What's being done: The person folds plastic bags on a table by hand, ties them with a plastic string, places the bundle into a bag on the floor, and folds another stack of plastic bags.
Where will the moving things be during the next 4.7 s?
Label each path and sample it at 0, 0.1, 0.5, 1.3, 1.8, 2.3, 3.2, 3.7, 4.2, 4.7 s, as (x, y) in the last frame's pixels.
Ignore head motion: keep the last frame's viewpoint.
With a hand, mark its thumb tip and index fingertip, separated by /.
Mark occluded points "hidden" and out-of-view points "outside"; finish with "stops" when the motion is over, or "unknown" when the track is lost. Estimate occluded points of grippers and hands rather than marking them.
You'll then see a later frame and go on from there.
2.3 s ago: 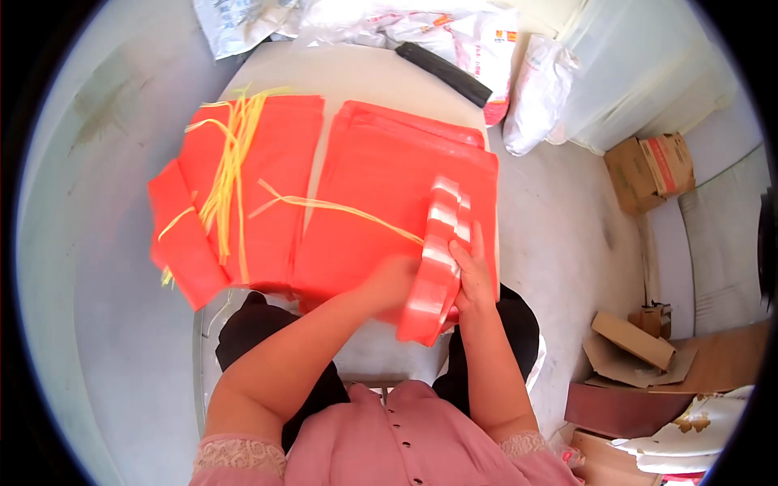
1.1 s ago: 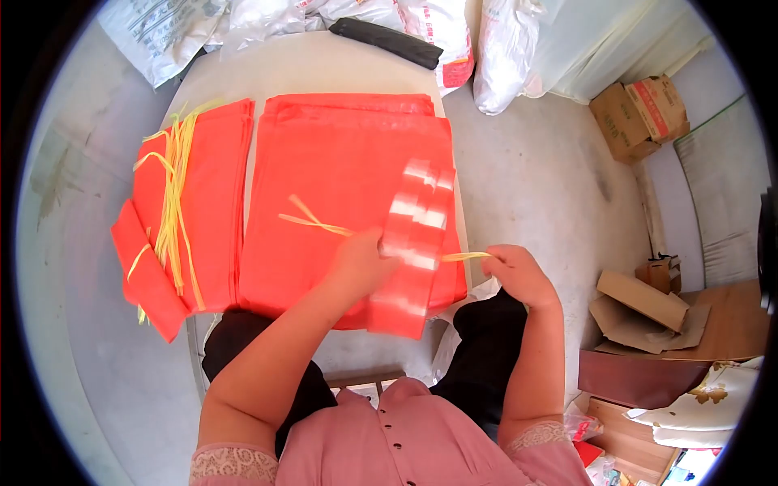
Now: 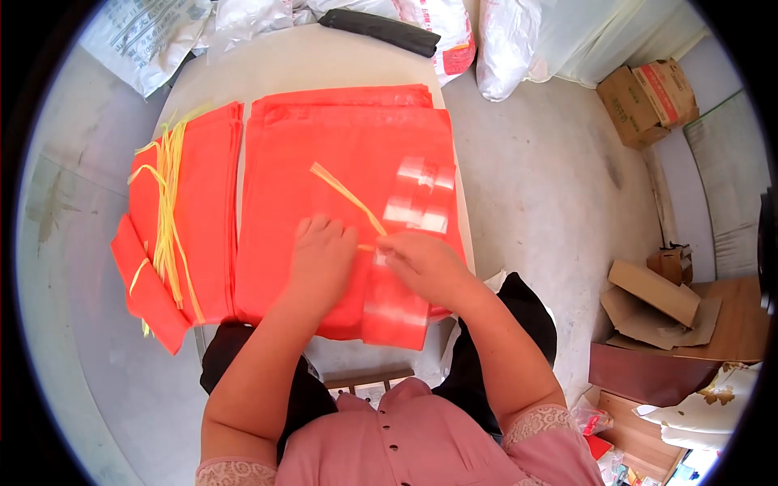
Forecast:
yellow plastic string: (379, 232) (379, 233) (378, 243) (394, 232) (398, 241) (403, 255) (398, 252) (394, 259) (398, 250) (402, 246)
left hand: (347, 246)/(344, 243) (349, 248)/(347, 244) (347, 252)/(346, 247) (386, 248)/(389, 230) (390, 239)/(386, 238) (396, 245)/(389, 251) (371, 251)/(359, 257) (389, 272)/(378, 274) (391, 248)/(405, 254) (399, 262)/(401, 257)
right hand: (389, 260)/(381, 244) (388, 262)/(381, 244) (402, 248)/(392, 234) (388, 246)/(390, 244) (415, 250)/(411, 234) (413, 260)/(411, 257) (431, 255)/(432, 250) (407, 266)/(418, 274) (405, 269)/(411, 267) (410, 264)/(411, 261)

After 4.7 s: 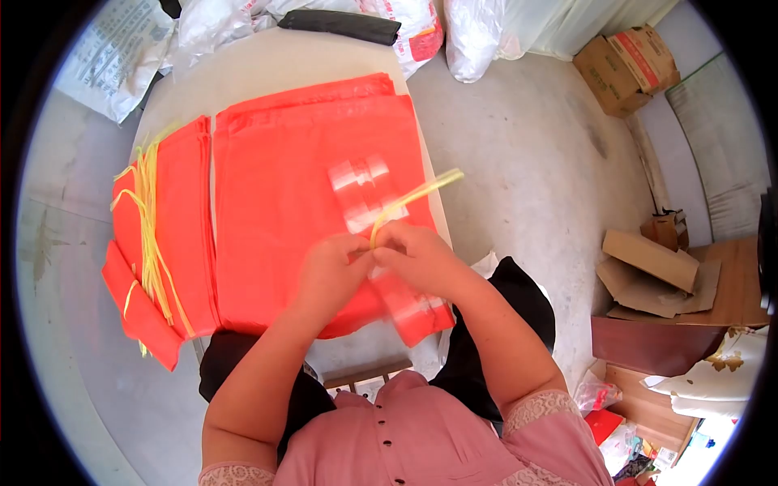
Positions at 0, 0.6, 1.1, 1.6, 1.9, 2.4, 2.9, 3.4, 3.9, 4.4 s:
red and white striped plastic bag bundle: (387, 248) (385, 246) (385, 249) (386, 249) (386, 249) (386, 249) (388, 249) (362, 254) (344, 255) (339, 256)
yellow plastic string: (374, 238) (380, 242) (379, 249) (382, 251) (382, 250) (383, 255) (384, 256) (362, 255) (348, 251) (339, 255)
left hand: (370, 255)/(372, 250) (374, 264)/(368, 260) (368, 251)/(369, 260) (370, 248)/(374, 256) (371, 251)/(373, 258) (360, 244)/(361, 255) (352, 251)/(344, 244) (336, 242)/(356, 242) (326, 249)/(341, 245) (344, 273)/(329, 248)
right hand: (379, 256)/(381, 253) (385, 252)/(372, 235) (384, 255)/(379, 238) (392, 256)/(383, 235) (389, 258)/(381, 236) (403, 262)/(392, 233) (414, 244)/(414, 216) (410, 239)/(388, 206) (362, 254)/(364, 217) (363, 249)/(368, 215)

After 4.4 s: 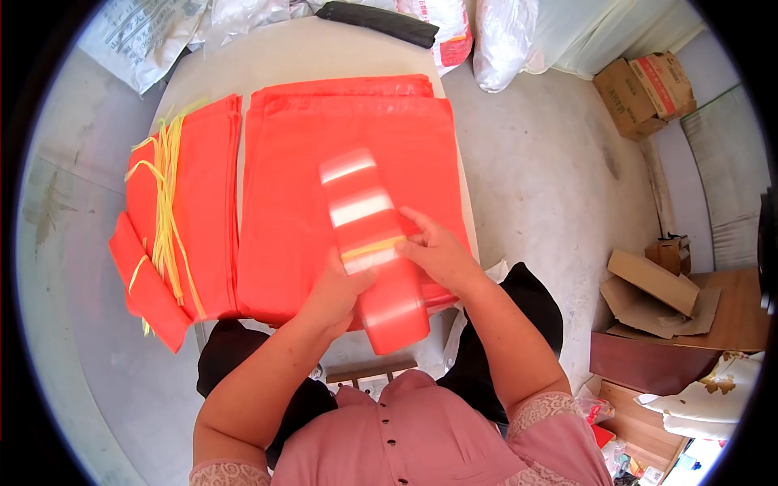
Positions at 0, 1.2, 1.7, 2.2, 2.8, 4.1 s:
red and white striped plastic bag bundle: (372, 249) (384, 233) (383, 232) (384, 235) (384, 235) (384, 229)
yellow plastic string: (372, 248) (384, 229) (381, 226) (381, 227) (382, 226) (382, 219)
left hand: (377, 266)/(361, 240) (388, 279)/(368, 234) (386, 280)/(380, 244) (387, 279)/(381, 251) (387, 279)/(362, 241) (383, 277)/(353, 231)
right hand: (398, 244)/(403, 212) (402, 226)/(395, 202) (398, 221)/(398, 196) (407, 217)/(394, 197) (400, 221)/(406, 198) (406, 215)/(409, 198)

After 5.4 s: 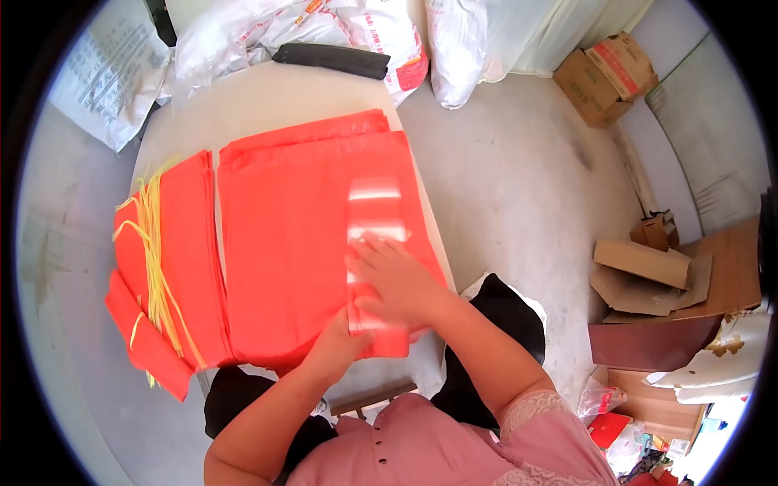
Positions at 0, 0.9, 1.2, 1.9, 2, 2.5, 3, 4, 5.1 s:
red and white striped plastic bag bundle: (377, 264) (410, 288) (523, 336) (528, 369) (539, 369) (546, 366) (538, 360) stops
yellow plastic string: hidden (395, 265) (480, 293) (511, 368) (519, 366) (522, 367) (516, 364) (506, 359) hidden
left hand: (376, 330)/(374, 305) (397, 340)/(395, 309) (483, 384)/(472, 350) (502, 420)/(504, 401) (501, 419)/(502, 402) (498, 419)/(503, 400) (497, 420)/(504, 401) (500, 422)/(506, 407) (497, 430)/(499, 414)
right hand: (356, 298)/(352, 253) (413, 263)/(419, 227) (493, 301)/(482, 262) (515, 375)/(518, 359) (522, 372)/(524, 357) (528, 370)/(527, 361) (509, 340)/(522, 323) (508, 344)/(520, 327) (509, 367)/(523, 348)

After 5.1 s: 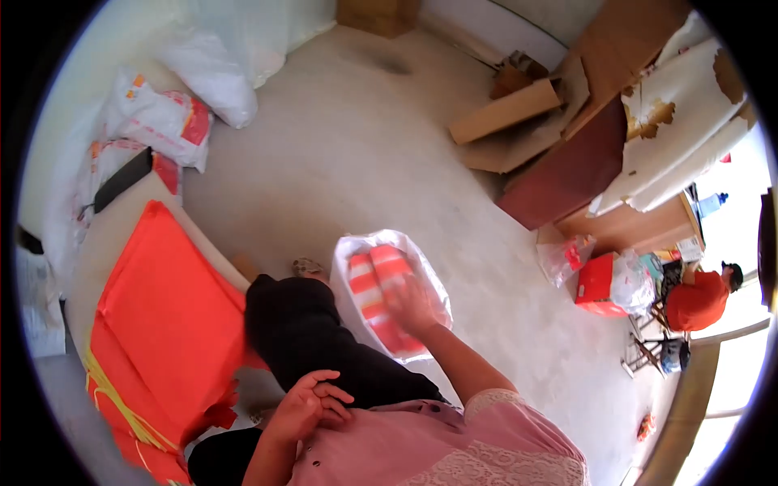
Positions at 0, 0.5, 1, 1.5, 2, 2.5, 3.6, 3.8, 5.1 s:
left hand: (312, 396)/(334, 375) (277, 455)/(272, 451) (288, 437)/(284, 433) (287, 434)/(283, 430) (289, 433)/(284, 428) (292, 432)/(286, 426) (302, 370)/(291, 343) (306, 347)/(300, 330) (299, 330)/(291, 317)
right hand: (390, 308)/(395, 281) (257, 310)/(240, 282) (260, 310)/(257, 294) (262, 307)/(260, 293) (270, 308)/(264, 296) (336, 251)/(333, 255) (320, 324)/(324, 315) (342, 348)/(342, 340) (337, 302)/(329, 288)

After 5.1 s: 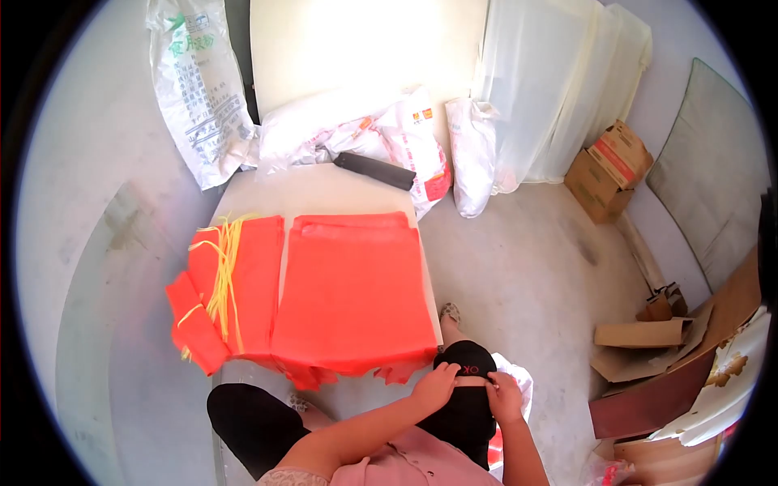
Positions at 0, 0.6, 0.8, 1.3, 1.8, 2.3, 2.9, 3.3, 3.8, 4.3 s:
left hand: (454, 382)/(457, 371) (461, 378)/(462, 374) (461, 400)/(460, 394) (430, 391)/(434, 384) (425, 402)/(428, 397) (418, 412)/(422, 404) (414, 416)/(413, 416) (444, 405)/(447, 404) (453, 424)/(462, 410) (437, 418)/(432, 414)
right hand: (487, 385)/(491, 374) (484, 375)/(493, 361) (490, 397)/(490, 385) (493, 399)/(494, 386) (486, 406)/(480, 406) (480, 408)/(473, 403) (481, 417)/(476, 415) (488, 408)/(490, 401) (476, 426)/(478, 421) (476, 416)/(476, 412)

